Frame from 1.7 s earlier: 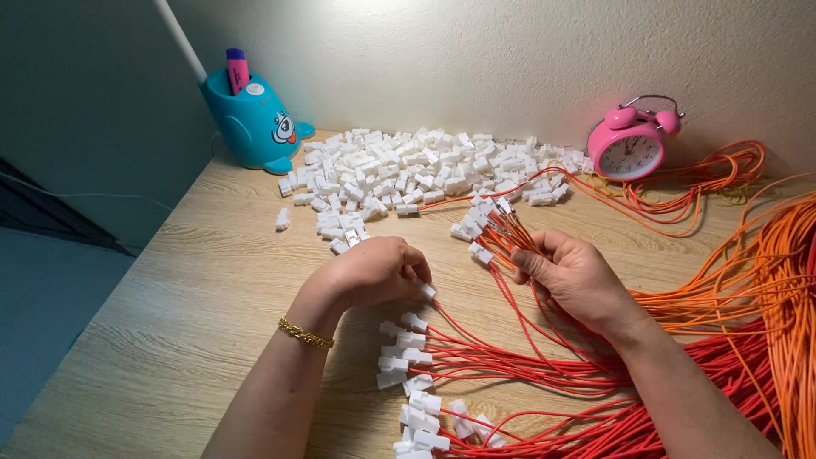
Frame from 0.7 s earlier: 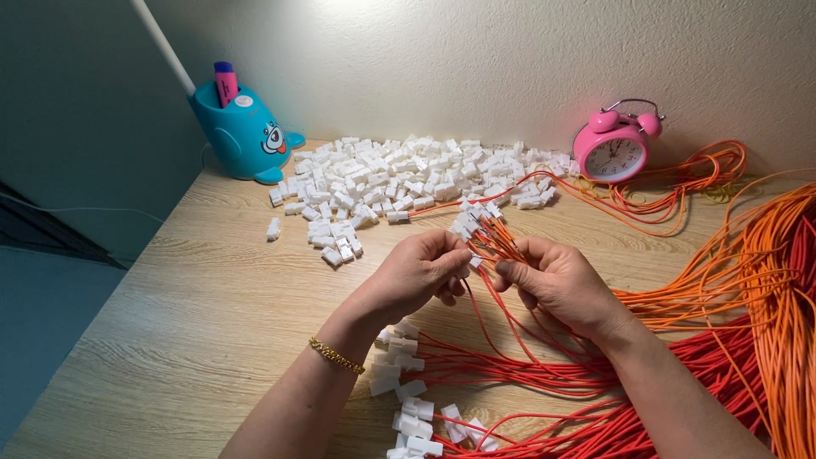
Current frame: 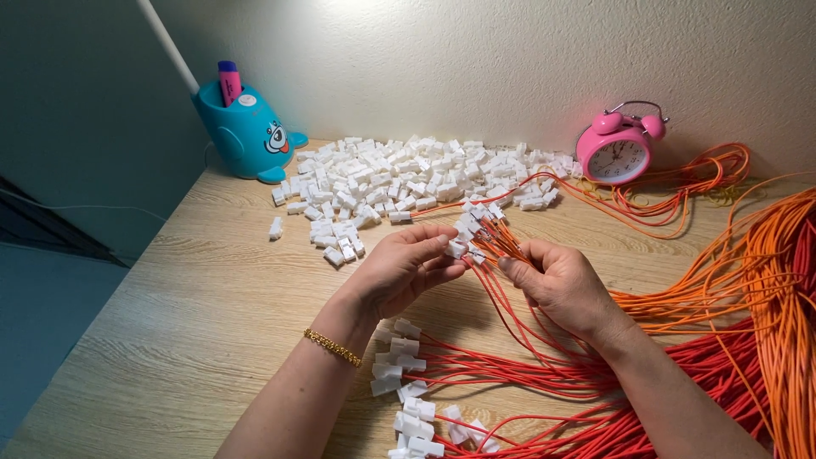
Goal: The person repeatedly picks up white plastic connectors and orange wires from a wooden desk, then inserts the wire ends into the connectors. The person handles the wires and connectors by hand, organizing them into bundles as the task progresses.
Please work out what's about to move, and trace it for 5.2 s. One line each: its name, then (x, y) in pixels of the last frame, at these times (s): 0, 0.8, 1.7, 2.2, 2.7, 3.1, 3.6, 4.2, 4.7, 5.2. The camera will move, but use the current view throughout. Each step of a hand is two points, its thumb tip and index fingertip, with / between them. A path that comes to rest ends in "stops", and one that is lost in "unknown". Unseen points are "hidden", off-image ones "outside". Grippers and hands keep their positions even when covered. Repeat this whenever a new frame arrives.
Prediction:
white connector on red wire: (455, 250) (471, 254) (469, 254) (478, 256) (478, 255) (478, 257) (471, 255) (454, 257) (455, 256) hidden
white connector on red wire: hidden hidden hidden hidden hidden hidden hidden (407, 345) (437, 290) (444, 256)
left hand: (450, 236)/(457, 233) (467, 245)/(467, 243) (468, 250)/(464, 244) (480, 248)/(478, 238) (469, 246)/(470, 244) (473, 248)/(470, 250) (453, 248)/(460, 242) (417, 338)/(418, 317) (437, 295)/(437, 291) (437, 253)/(447, 242)
right hand: (504, 260)/(512, 276) (501, 272)/(510, 281) (499, 252)/(498, 258) (497, 263)/(500, 269) (506, 252)/(506, 262) (498, 252)/(498, 256) (497, 254)/(502, 261) (494, 261)/(499, 270) (498, 265)/(500, 268) (506, 263)/(505, 267)

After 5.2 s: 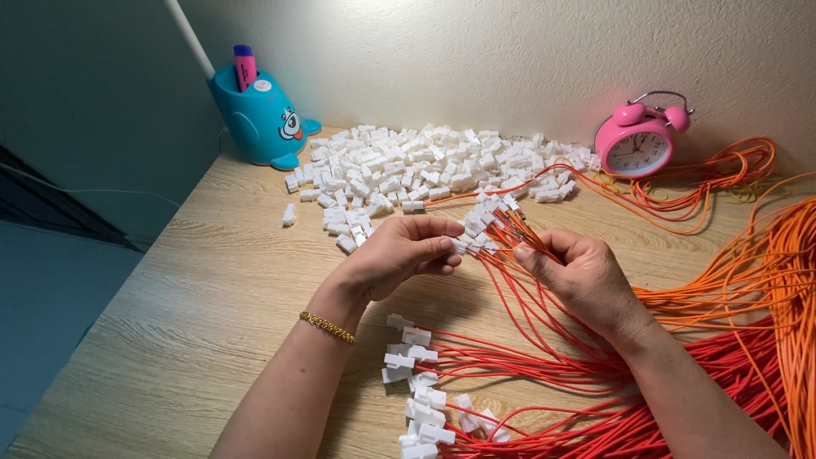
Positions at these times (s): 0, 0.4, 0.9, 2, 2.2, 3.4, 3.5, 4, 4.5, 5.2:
white connector on red wire: (458, 246) (462, 240) (465, 239) (477, 247) (477, 246) (489, 249) (486, 250) (485, 248) (476, 244) (483, 246)
left hand: (451, 243)/(461, 233) (459, 236)/(462, 228) (467, 247)/(466, 220) (481, 253)/(476, 227) (479, 253)/(476, 228) (483, 245)/(480, 224) (486, 249)/(486, 226) (490, 249)/(491, 231) (478, 247)/(479, 231) (484, 248)/(484, 233)

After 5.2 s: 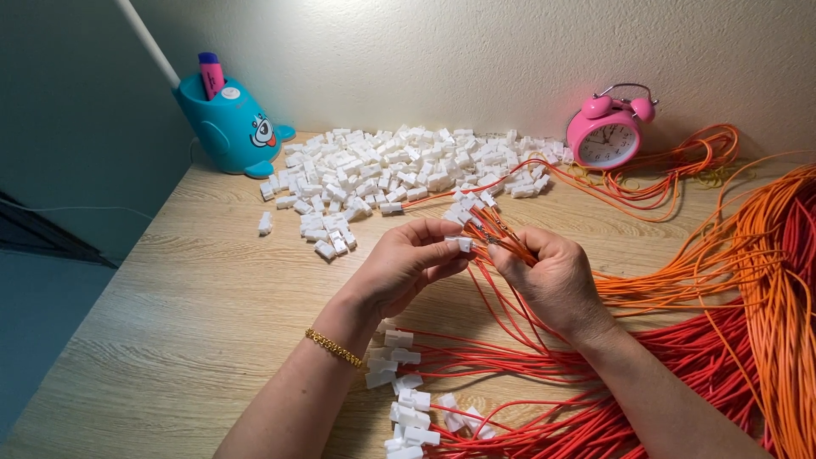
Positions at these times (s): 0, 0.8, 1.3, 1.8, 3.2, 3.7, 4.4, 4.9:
white connector on red wire: (460, 244) (463, 246) (463, 250) (470, 246) (468, 247) (440, 259) (442, 260) hidden
left hand: (461, 246)/(460, 231) (464, 248)/(465, 234) (465, 252)/(465, 237) (474, 234)/(471, 219) (466, 249)/(463, 257) (395, 326)/(395, 298) (430, 241)/(437, 232) (439, 229)/(443, 227)
right hand: (493, 249)/(499, 260) (494, 248)/(497, 257) (480, 245)/(483, 259) (482, 244)/(481, 255) (485, 254)/(494, 265) (497, 250)/(507, 269) (502, 247)/(501, 252) (497, 248)/(499, 255)

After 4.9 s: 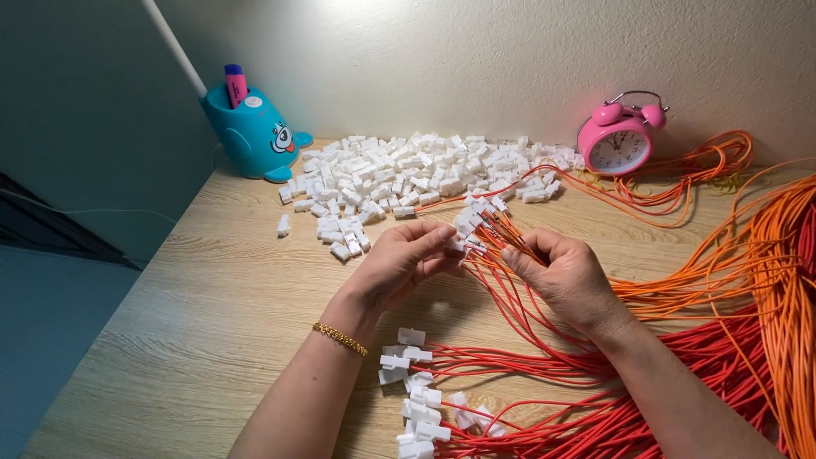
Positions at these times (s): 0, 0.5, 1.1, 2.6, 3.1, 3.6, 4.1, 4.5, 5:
white connector on red wire: (455, 244) (459, 242) (465, 245) (479, 256) (475, 247) (485, 247) (461, 260) (452, 261) (453, 262)
white connector on red wire: (412, 337) (412, 337) (412, 337) (412, 337) (412, 337) (412, 337) (412, 337) (416, 337) (435, 298)
left hand: (451, 231)/(455, 230) (459, 244)/(457, 222) (464, 250)/(461, 226) (479, 263)/(479, 243) (469, 251)/(467, 228) (492, 242)/(492, 239) (462, 285)/(467, 258) (419, 343)/(414, 337) (427, 308)/(428, 296)

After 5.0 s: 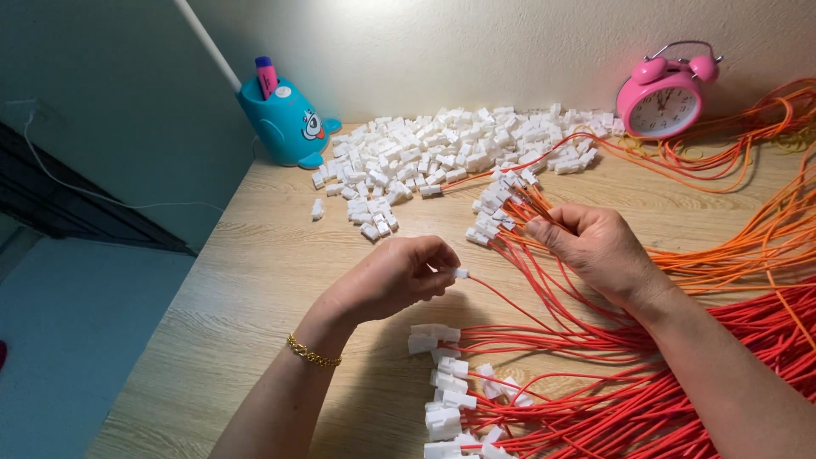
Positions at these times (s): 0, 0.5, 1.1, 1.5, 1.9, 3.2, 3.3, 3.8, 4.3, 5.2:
white connector on red wire: (459, 273) (484, 225) (486, 230) (493, 232) (497, 234) hidden hidden (475, 254) stops
left hand: (451, 283)/(453, 272) (474, 217)/(487, 219) (477, 218)/(490, 225) (485, 218)/(495, 226) (489, 221)/(499, 227) (509, 224)/(509, 221) (508, 225)/(508, 220) (460, 289)/(468, 265) (431, 359)/(441, 345) (424, 346)/(444, 336)
right hand: (532, 223)/(535, 235) (538, 224)/(539, 226) (535, 234)/(540, 237) (529, 236)/(531, 238) (528, 237)/(529, 240) (521, 241)/(527, 253) (521, 239)/(528, 253) (527, 235)/(530, 249) (525, 235)/(535, 255) (523, 239)/(524, 246)

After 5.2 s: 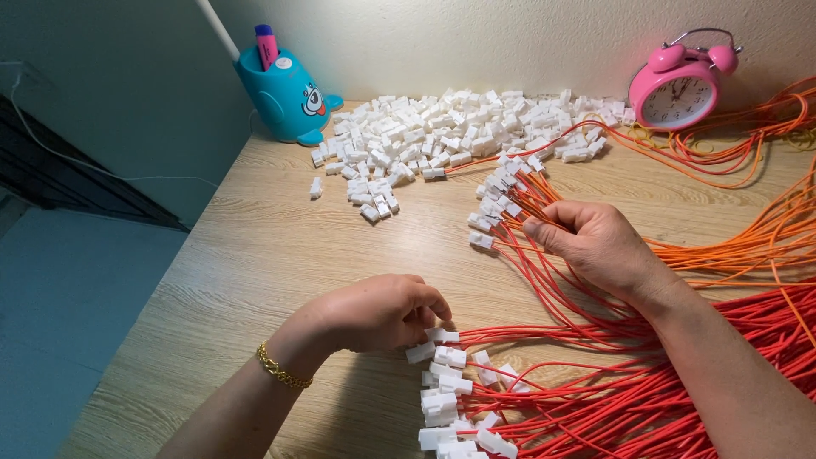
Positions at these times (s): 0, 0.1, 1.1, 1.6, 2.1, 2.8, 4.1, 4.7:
white connector on red wire: (445, 335) (446, 338) (487, 195) (495, 200) (494, 199) (510, 212) hidden hidden
left hand: (423, 331)/(444, 322) (422, 340)/(437, 329) (480, 191)/(487, 181) (489, 189)/(493, 184) (488, 186)/(491, 184) (506, 199)/(508, 197) (534, 216)/(531, 211) (512, 206)/(517, 204)
right hand: (529, 227)/(530, 235) (529, 226)/(530, 235) (544, 216)/(545, 223) (543, 220)/(544, 219) (545, 217)/(547, 221) (538, 223)/(537, 225) (529, 228)/(535, 251) (543, 217)/(553, 249)

